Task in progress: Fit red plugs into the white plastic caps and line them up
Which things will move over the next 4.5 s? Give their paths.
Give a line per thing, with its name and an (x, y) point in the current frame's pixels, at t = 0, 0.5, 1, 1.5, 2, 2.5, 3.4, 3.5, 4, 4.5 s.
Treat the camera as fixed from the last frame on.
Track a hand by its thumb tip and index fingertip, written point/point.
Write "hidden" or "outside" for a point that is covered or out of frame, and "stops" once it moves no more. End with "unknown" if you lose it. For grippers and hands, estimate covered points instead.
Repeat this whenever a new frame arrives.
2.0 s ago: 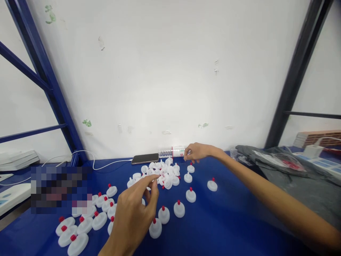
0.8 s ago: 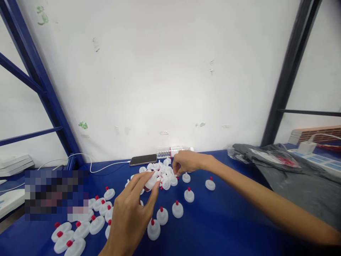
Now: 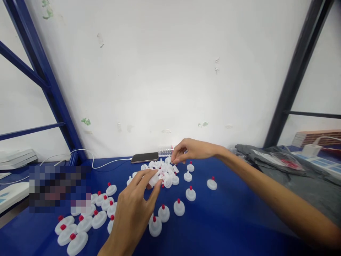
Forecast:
white plastic cap: (154, 180) (155, 178) (156, 180) (169, 178) (203, 177) (202, 177) stops
small red plug: (172, 162) (162, 171) (162, 173) (182, 174) (195, 174) (206, 175) (203, 174) (203, 174) (202, 173) hidden
left hand: (159, 180)/(160, 172) (160, 180)/(155, 165) (163, 182)/(160, 165) (169, 187)/(161, 163) (159, 184)/(160, 169) (159, 185)/(160, 172) (157, 183)/(162, 175) (157, 183)/(162, 175) stops
right hand: (175, 164)/(173, 165) (166, 175)/(162, 174) (167, 176)/(163, 174) (180, 174)/(171, 176) (205, 174)/(203, 175) (197, 172)/(197, 168) (209, 183)/(208, 174) (207, 182)/(206, 174) (204, 176)/(203, 172) (200, 180)/(197, 175)

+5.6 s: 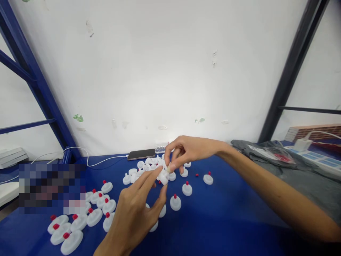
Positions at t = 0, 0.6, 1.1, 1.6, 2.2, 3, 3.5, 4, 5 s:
white plastic cap: (164, 177) (153, 174) (157, 176) (166, 182) (178, 169) (201, 169) stops
white plastic cap: (184, 173) (184, 173) (184, 173) (184, 173) (184, 173) (184, 173) (179, 169) (144, 177) (154, 179)
small red plug: (197, 175) hidden hidden (176, 177) (183, 171) (201, 165) stops
left hand: (162, 186)/(165, 168) (155, 180)/(156, 165) (156, 183)/(161, 167) (163, 187)/(168, 173) (171, 193)/(170, 167) (156, 186)/(161, 167) (157, 184)/(161, 170) (147, 174)/(151, 171) (160, 181)/(154, 161)
right hand: (171, 171)/(170, 169) (201, 182)/(196, 184) (184, 170)/(181, 172) (178, 180)/(177, 178) (185, 177)/(179, 174) (195, 154)/(195, 157) (180, 168)/(178, 169) (169, 152)/(171, 154) (161, 175)/(162, 171)

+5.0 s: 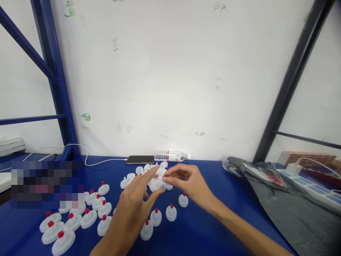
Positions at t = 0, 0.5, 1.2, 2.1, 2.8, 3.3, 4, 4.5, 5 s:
white plastic cap: (156, 184) (172, 172) (185, 185) stops
white plastic cap: hidden hidden (167, 177) (147, 178) (149, 180) (150, 181) (153, 181) (169, 178) (177, 189)
left hand: (161, 187)/(158, 167) (154, 181)/(154, 166) (147, 181)/(152, 172) (151, 178)/(151, 168) (154, 179)/(153, 169) (152, 180)/(154, 169) (157, 182)/(157, 170) (159, 184)/(157, 166) (155, 182)/(159, 169)
right hand: (164, 181)/(164, 177) (176, 172)/(176, 172) (171, 179)/(171, 176) (170, 173)/(167, 170) (175, 181)/(172, 181) (166, 174)/(164, 175) (162, 179)/(158, 178) (171, 179)/(166, 183) (178, 185)/(176, 187)

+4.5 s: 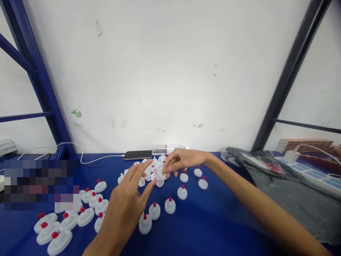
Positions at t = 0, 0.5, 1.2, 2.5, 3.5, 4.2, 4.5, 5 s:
white plastic cap: (166, 173) (175, 182) stops
white plastic cap: hidden hidden (165, 169) (145, 173) (170, 174) (192, 186) (192, 184) (190, 187)
left hand: (155, 179)/(153, 161) (150, 177)/(154, 164) (152, 179)/(154, 165) (147, 177)/(148, 163) (151, 176)/(148, 158) (147, 176)/(149, 164) stops
right hand: (168, 174)/(163, 177) (176, 178)/(174, 180) (166, 169)/(166, 167) (169, 164)/(168, 166) (171, 171)/(171, 170) (194, 184)/(191, 182) (193, 182)/(190, 181) (197, 185)/(192, 181)

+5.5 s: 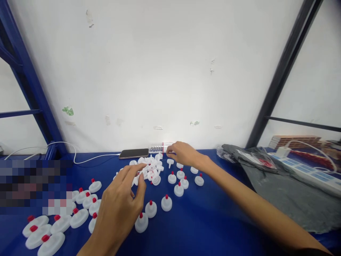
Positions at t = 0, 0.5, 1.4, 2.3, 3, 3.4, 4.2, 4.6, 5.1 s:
white plastic cap: hidden (158, 161) (143, 170) (142, 171) (134, 168) (135, 168) (141, 171) (155, 168) (172, 171)
small red plug: hidden hidden hidden hidden hidden hidden (147, 161) (155, 159) hidden
left hand: (143, 175)/(147, 166) (150, 177)/(150, 160) (147, 175)/(145, 163) (145, 174)/(143, 162) (139, 171)/(136, 159) (140, 171)/(137, 160) (145, 173)/(142, 158) (150, 174)/(143, 156) (142, 173)/(144, 161)
right hand: (170, 156)/(169, 155) (158, 158)/(156, 159) (157, 179)/(153, 172) (155, 183)/(152, 179) (151, 194)/(151, 198) (152, 191)/(154, 192) (147, 168)/(147, 162) (156, 164)/(156, 161) (173, 169)/(172, 169)

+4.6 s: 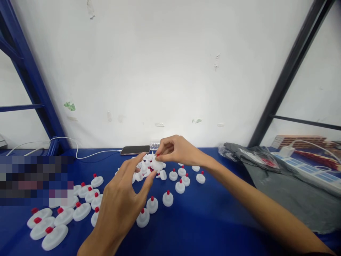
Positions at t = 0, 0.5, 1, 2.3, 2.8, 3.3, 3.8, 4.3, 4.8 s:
white plastic cap: (157, 164) (173, 167) hidden hidden (173, 168) stops
white plastic cap: (163, 176) (163, 176) (161, 177) (140, 169) (139, 169) (143, 169) (162, 178) (161, 182) (161, 182)
left hand: (152, 170)/(145, 153) (143, 170)/(145, 158) (144, 170)/(146, 160) (144, 169)/(142, 159) (141, 171)/(144, 155) (148, 171)/(149, 157) (146, 170)/(148, 158) (144, 171)/(149, 159) (147, 171)/(150, 158)
right hand: (158, 160)/(158, 157) (175, 166)/(173, 166) (159, 182)/(163, 173) (164, 174)/(161, 177) (154, 162)/(150, 163) (151, 163)/(145, 166) (162, 171)/(160, 176) (159, 162)/(162, 167) (161, 159)/(163, 159)

